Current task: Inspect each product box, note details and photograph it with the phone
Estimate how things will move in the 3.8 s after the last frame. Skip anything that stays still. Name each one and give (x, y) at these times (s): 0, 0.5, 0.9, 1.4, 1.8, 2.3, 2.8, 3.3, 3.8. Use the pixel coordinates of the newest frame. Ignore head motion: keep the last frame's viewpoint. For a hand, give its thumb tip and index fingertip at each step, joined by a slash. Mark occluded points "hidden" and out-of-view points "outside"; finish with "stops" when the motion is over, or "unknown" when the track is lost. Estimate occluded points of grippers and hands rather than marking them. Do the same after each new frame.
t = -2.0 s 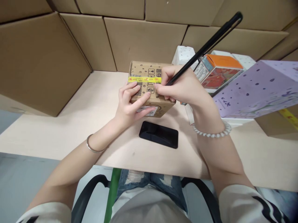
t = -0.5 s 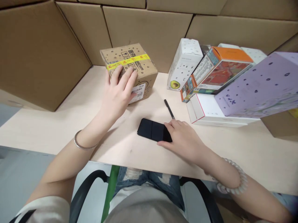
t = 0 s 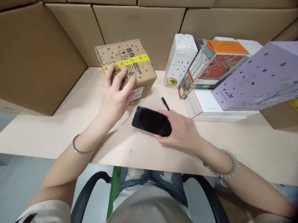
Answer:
small cardboard box with yellow tape: (128, 68) (130, 66) (132, 66) (134, 67) (134, 66) (132, 66) (131, 67) (133, 70) (139, 74)
black pen: (166, 105) (166, 105) (166, 105) (166, 105) (166, 105) (166, 105) (166, 105) (166, 105) (174, 107)
black smartphone: (152, 121) (182, 94) (191, 91) (194, 92) (202, 93) (197, 93) (162, 120) (152, 129) (156, 132)
left hand: (134, 96)/(135, 77) (139, 96)/(142, 86) (140, 98)/(146, 89) (137, 98)/(147, 91) (138, 100)/(147, 93) (137, 99)/(145, 89) (136, 94)/(139, 80) (133, 94)/(129, 71) (135, 96)/(131, 73)
right hand: (157, 132)/(156, 112) (171, 114)/(190, 86) (171, 118)/(199, 81) (168, 121)/(202, 81) (178, 125)/(207, 86) (171, 124)/(207, 83) (160, 133)/(158, 109) (153, 139)/(150, 121) (172, 111)/(172, 114)

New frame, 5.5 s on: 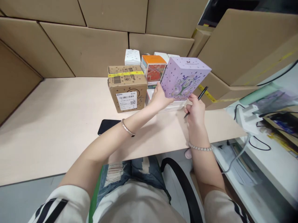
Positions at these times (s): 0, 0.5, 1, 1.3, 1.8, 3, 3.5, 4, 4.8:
black pen: (197, 100) (202, 110) (152, 115) (118, 116) (123, 110) (116, 117) (119, 113) (110, 126) (117, 130)
purple tea box: (183, 77) (192, 79) (129, 78) (100, 97) (88, 95) (101, 102) (99, 105) (91, 93) (75, 93)
right hand: (188, 95)/(188, 95) (185, 105)/(190, 111) (135, 120)/(145, 111) (112, 120)/(119, 101) (124, 123)/(123, 101) (117, 124)/(117, 109) (118, 117)/(120, 115) (116, 128)/(108, 112) (126, 118)/(113, 116)

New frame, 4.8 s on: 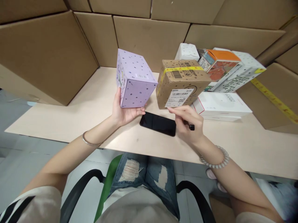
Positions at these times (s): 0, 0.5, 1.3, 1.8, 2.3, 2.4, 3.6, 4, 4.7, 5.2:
black pen: (189, 126) (210, 126) (209, 128) (215, 123) (197, 111) (194, 112) (164, 114) (164, 111) stops
black smartphone: (158, 124) (158, 124) (158, 124) (158, 124) (158, 124) (158, 124) (158, 124) (158, 124) (149, 124) (168, 96)
purple tea box: (134, 79) (129, 75) (146, 83) (154, 92) (151, 89) (151, 89) (141, 82) (140, 84) (136, 78) (137, 80)
left hand: (119, 84)/(144, 92) (129, 90)/(132, 87) (131, 93)/(143, 95) (133, 96)/(143, 98) (133, 91)/(142, 93) (133, 91)/(142, 93) (125, 84)/(131, 84) (124, 84)/(130, 83) (121, 82)/(129, 79) (121, 82)/(128, 79)
right hand: (178, 115)/(167, 109) (197, 113)/(176, 114) (185, 107)/(182, 112) (176, 96)/(175, 101) (156, 102)/(163, 105) (157, 102)/(161, 106) (178, 113)/(178, 115) (170, 115)/(172, 116) (156, 134)/(154, 121) (160, 120)/(177, 93)

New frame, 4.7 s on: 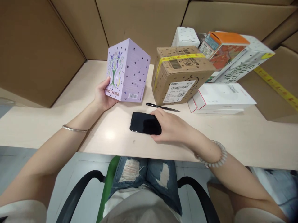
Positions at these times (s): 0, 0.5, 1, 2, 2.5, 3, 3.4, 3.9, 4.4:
black smartphone: (146, 123) (165, 92) (171, 87) (166, 93) (167, 93) (164, 95) (140, 122) (141, 125) (141, 125)
purple tea box: (128, 71) (129, 74) (128, 75) (128, 73) (130, 74) (129, 73) (105, 65) (95, 65) (107, 55)
left hand: (110, 77)/(119, 73) (111, 77)/(118, 74) (112, 77)/(119, 74) (109, 77)/(117, 73) (110, 77)/(119, 75) (109, 77)/(117, 75) (103, 75)/(100, 67) (114, 82)/(76, 68) (122, 78)/(94, 64)
right hand: (154, 133)/(150, 120) (157, 120)/(175, 88) (159, 117)/(182, 84) (156, 117)/(175, 86) (157, 114)/(179, 85) (156, 119)/(172, 88) (147, 134)/(143, 115) (146, 135)/(146, 120) (146, 135)/(146, 119)

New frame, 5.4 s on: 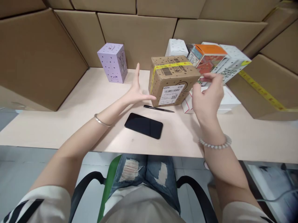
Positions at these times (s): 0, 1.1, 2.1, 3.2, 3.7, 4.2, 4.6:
small cardboard box with yellow tape: (172, 81) (164, 80) (169, 72) (162, 67) (165, 84) (160, 83) (162, 82)
left hand: (155, 102)/(144, 66) (149, 99)/(141, 70) (142, 91)/(149, 87) (139, 102)/(134, 74) (139, 108)/(140, 71) (142, 101)/(140, 74) (142, 103)/(139, 72)
right hand: (193, 83)/(195, 80) (187, 82)/(181, 70) unknown

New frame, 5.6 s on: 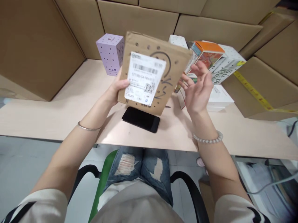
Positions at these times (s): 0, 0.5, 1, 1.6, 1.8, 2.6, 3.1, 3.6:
small cardboard box with yellow tape: (151, 73) (139, 69) (148, 72) (159, 76) (158, 75) (153, 75) (150, 74) (143, 68)
black pen: (168, 107) (157, 106) (211, 97) (238, 87) (243, 80) (206, 68) (168, 105) (167, 103)
left hand: (130, 81)/(137, 74) (124, 75)/(130, 68) unknown
right hand: (196, 72)/(189, 60) (166, 103)/(163, 100) (188, 80)/(184, 85) (185, 80)/(196, 87) (184, 81)/(194, 88) (178, 81)/(186, 97) (164, 113)/(173, 117) (143, 128)/(146, 117)

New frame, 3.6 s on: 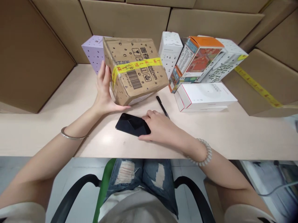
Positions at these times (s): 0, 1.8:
black smartphone: (133, 125) (181, 76)
right hand: (138, 136)/(142, 123) (167, 106)/(189, 69)

